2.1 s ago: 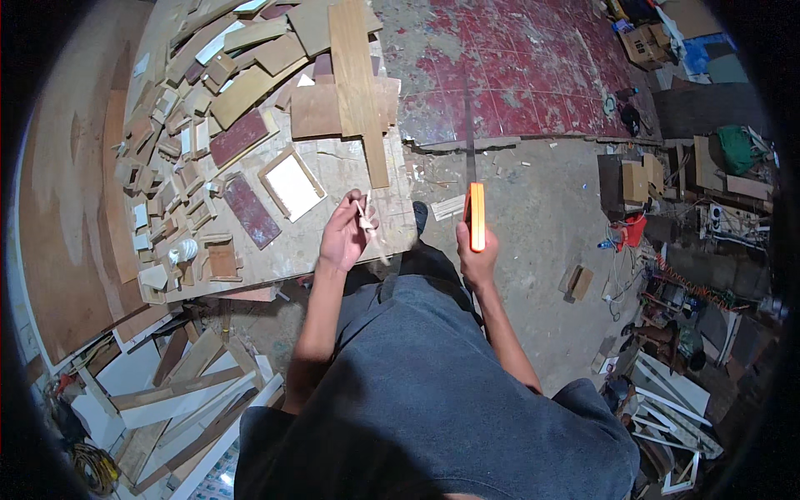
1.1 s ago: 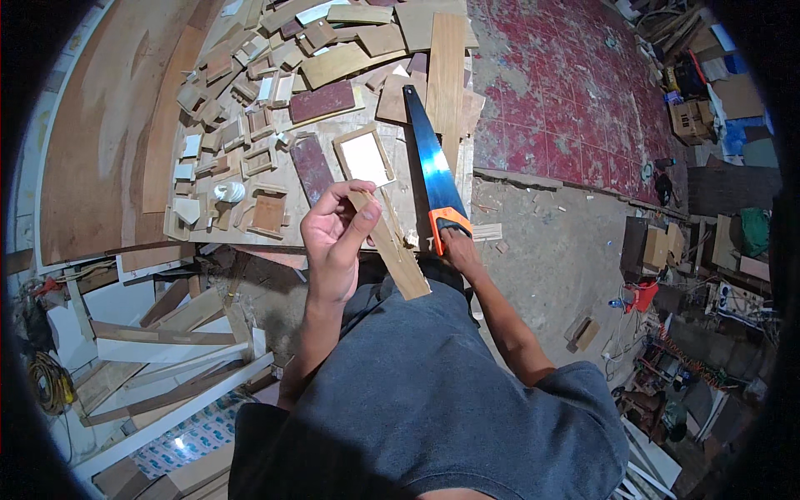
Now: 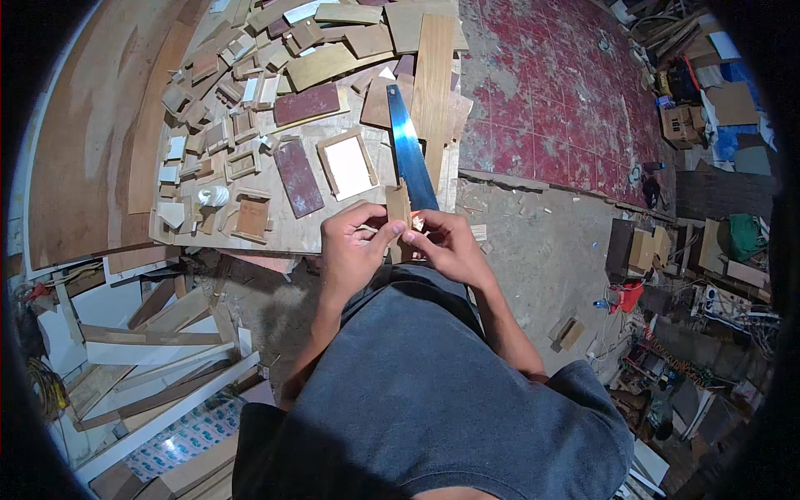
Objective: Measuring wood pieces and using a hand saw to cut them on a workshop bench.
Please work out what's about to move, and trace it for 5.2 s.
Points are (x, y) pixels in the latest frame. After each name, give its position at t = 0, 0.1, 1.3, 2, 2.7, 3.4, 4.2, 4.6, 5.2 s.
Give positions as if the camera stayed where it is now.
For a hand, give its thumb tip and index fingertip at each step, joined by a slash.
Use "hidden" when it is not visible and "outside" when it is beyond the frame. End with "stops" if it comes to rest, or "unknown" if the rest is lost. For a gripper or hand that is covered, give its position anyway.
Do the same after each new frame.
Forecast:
small jagged wood strip: (399, 217) (400, 216) (420, 209) (414, 150) (382, 67) (382, 67) (382, 67) hidden hidden
thin wood sliver: hidden hidden (376, 216) (418, 205) (407, 203) hidden hidden hidden hidden
reddish-brown plywood panel: (410, 107) (410, 107) (410, 107) (410, 107) (410, 107) (408, 93) (402, 82) (410, 70) (454, 106)
left hand: (398, 223)/(395, 218) (402, 221)/(397, 216) (376, 217)/(380, 212) (396, 220)/(396, 222) (410, 210)/(401, 211) (353, 179)/(354, 178) (325, 254)/(329, 258) (317, 269)/(320, 272) (316, 287)/(319, 288)
right hand: (405, 235)/(406, 235) (405, 231)/(408, 237) (422, 222)/(423, 223) (406, 154)/(408, 160) (426, 210)/(428, 210) (444, 131)/(463, 131) (448, 125)/(447, 127) (459, 104)/(457, 108) (449, 154)/(461, 154)

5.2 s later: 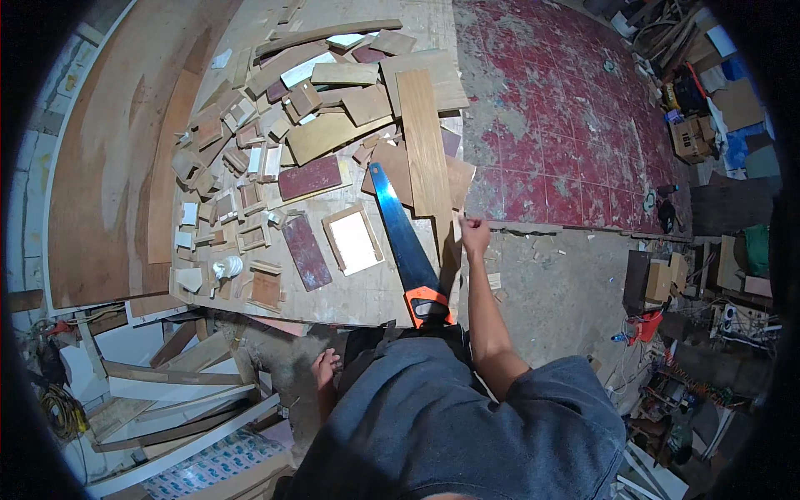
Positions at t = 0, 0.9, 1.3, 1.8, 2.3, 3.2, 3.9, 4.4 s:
hand saw with orange handle: (408, 247) (408, 247) (408, 247) (408, 247) (408, 247) (401, 240) (436, 285) (500, 306)
long light wooden plank: (426, 152) (409, 178) (348, 296) (352, 320) (350, 334) (371, 340) (373, 350) (409, 335)
left hand: (330, 349)/(333, 349) (362, 296)/(356, 285) (442, 322)/(442, 301) (446, 339)/(440, 319) (439, 348)/(416, 328) (391, 312)/(387, 306) (383, 333)/(380, 330) (423, 326)/(418, 318)
right hand: (455, 219)/(468, 217) (494, 257)/(498, 263) (488, 315)/(492, 308) (459, 325)/(470, 320) (448, 336)/(461, 329) (424, 331)/(422, 314) (449, 345)/(452, 328) (490, 374)/(499, 363)

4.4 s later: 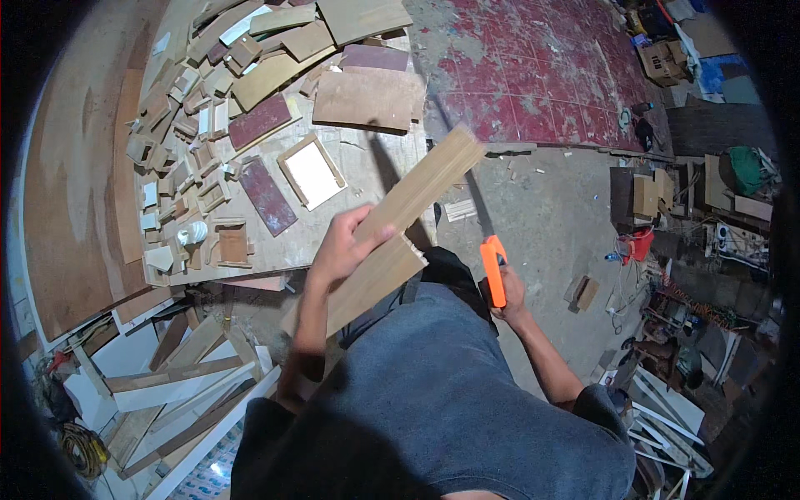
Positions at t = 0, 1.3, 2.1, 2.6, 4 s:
hand saw with orange handle: (480, 210) (541, 222) (583, 204) (592, 223) (537, 224)
long light wooden plank: (381, 250) (458, 194) (536, 241) (513, 251) (397, 231)
left hand: (393, 231)/(387, 226) (475, 179)/(469, 173) (528, 252)/(548, 218) (514, 236)/(498, 246) (417, 221)/(402, 214)
right hand: (483, 291)/(490, 276) (535, 256)/(538, 264) (569, 228)/(571, 235) (588, 247)/(586, 251) (542, 247)/(535, 251)

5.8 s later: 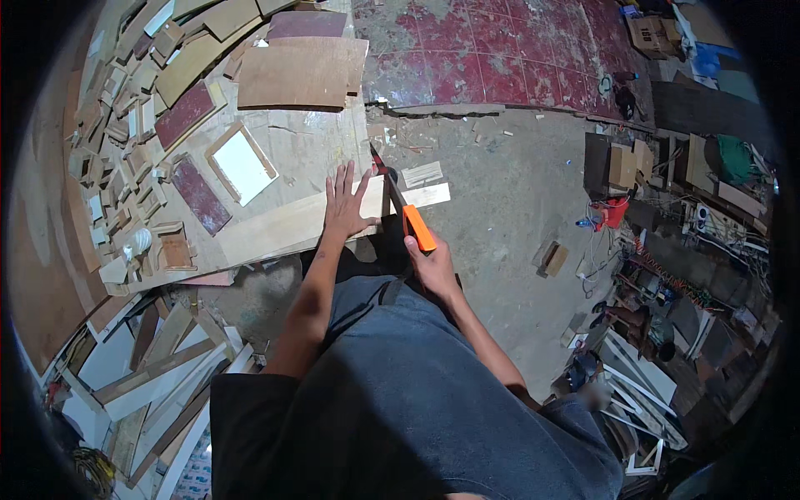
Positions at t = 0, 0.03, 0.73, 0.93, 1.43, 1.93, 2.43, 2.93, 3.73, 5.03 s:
hand saw with orange handle: (402, 206) (402, 206) (402, 197) (398, 198) (401, 197) (401, 194) (440, 205) (440, 212) (448, 243) (450, 211)
long light wooden plank: (315, 220) (314, 220) (315, 218) (314, 220) (317, 220) (304, 223) (306, 219) (303, 224) (279, 221) (293, 223)
left hand: (379, 222)/(369, 169) (379, 222)/(369, 169) (379, 217)/(369, 169) (378, 217)/(369, 170) (380, 211)/(366, 168) (381, 211)/(366, 167) (379, 214)/(364, 171) (370, 222)/(360, 178) (322, 217)/(313, 189) (306, 238)/(292, 197)
right hand: (407, 238)/(410, 234) (406, 238)/(408, 233) (404, 222)/(404, 217) (401, 228)/(403, 221) (402, 220)/(405, 217) (403, 220)/(404, 216) (442, 221)/(440, 226) (445, 225)/(442, 232) (452, 248)/(448, 259) (454, 218)/(452, 218)

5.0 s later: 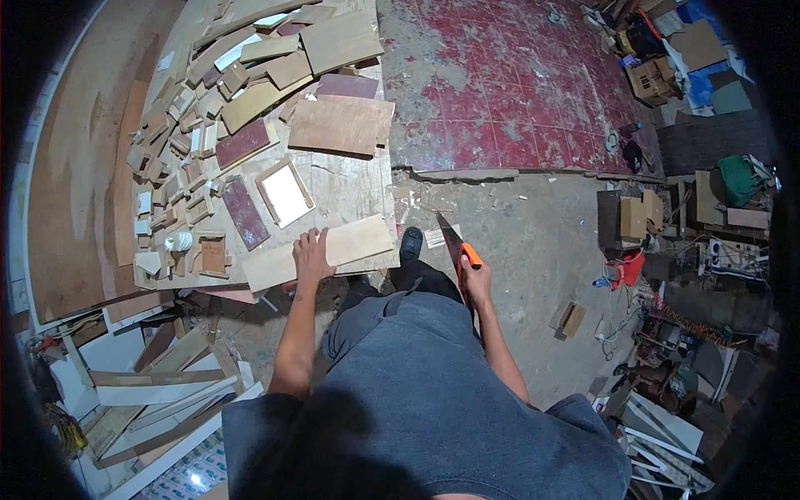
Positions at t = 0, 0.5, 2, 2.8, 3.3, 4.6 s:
hand saw with orange handle: (460, 250) (461, 231) (437, 256) (405, 259) (407, 262) (405, 256)
long light wooden plank: (322, 251) (365, 247) (345, 246) (361, 244) (366, 244) (369, 245)
left hand: (332, 267)/(324, 228) (366, 243)/(369, 233) (370, 244)/(362, 219) (390, 253)/(385, 223) (384, 263)/(378, 223) (392, 254)/(374, 217)
right hand: (463, 255)/(462, 257) (463, 238)/(463, 247) (431, 297)/(439, 306) (397, 308)/(410, 315) (397, 304)/(409, 310) (400, 288)/(406, 293)

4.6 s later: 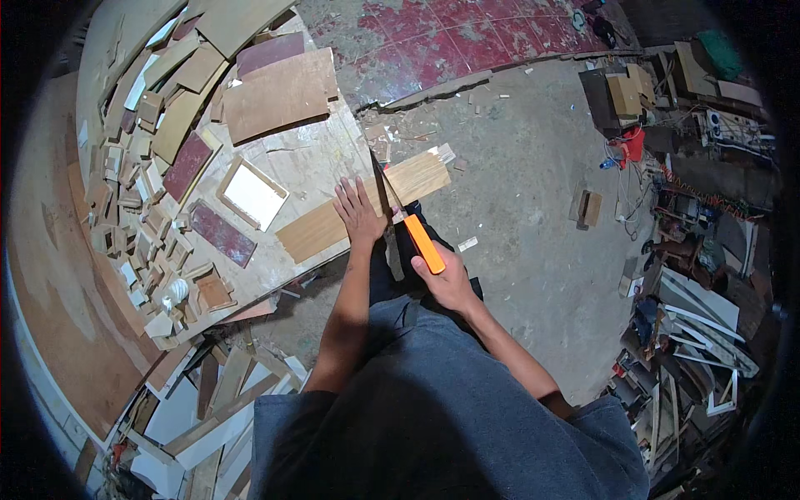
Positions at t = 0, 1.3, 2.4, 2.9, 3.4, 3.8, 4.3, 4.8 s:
hand saw with orange handle: (406, 217) (409, 205) (392, 200) (402, 191) (395, 185) stops
left hand: (390, 207)/(355, 177) (383, 191)/(348, 176) (372, 202)/(348, 178) (384, 195)/(347, 177) (386, 197)/(350, 177) unknown
right hand: (413, 258)/(422, 258) (415, 235)/(427, 252) (387, 218)/(400, 232) (390, 232)/(417, 230) (392, 208)/(403, 211) (391, 217)/(403, 219) stops

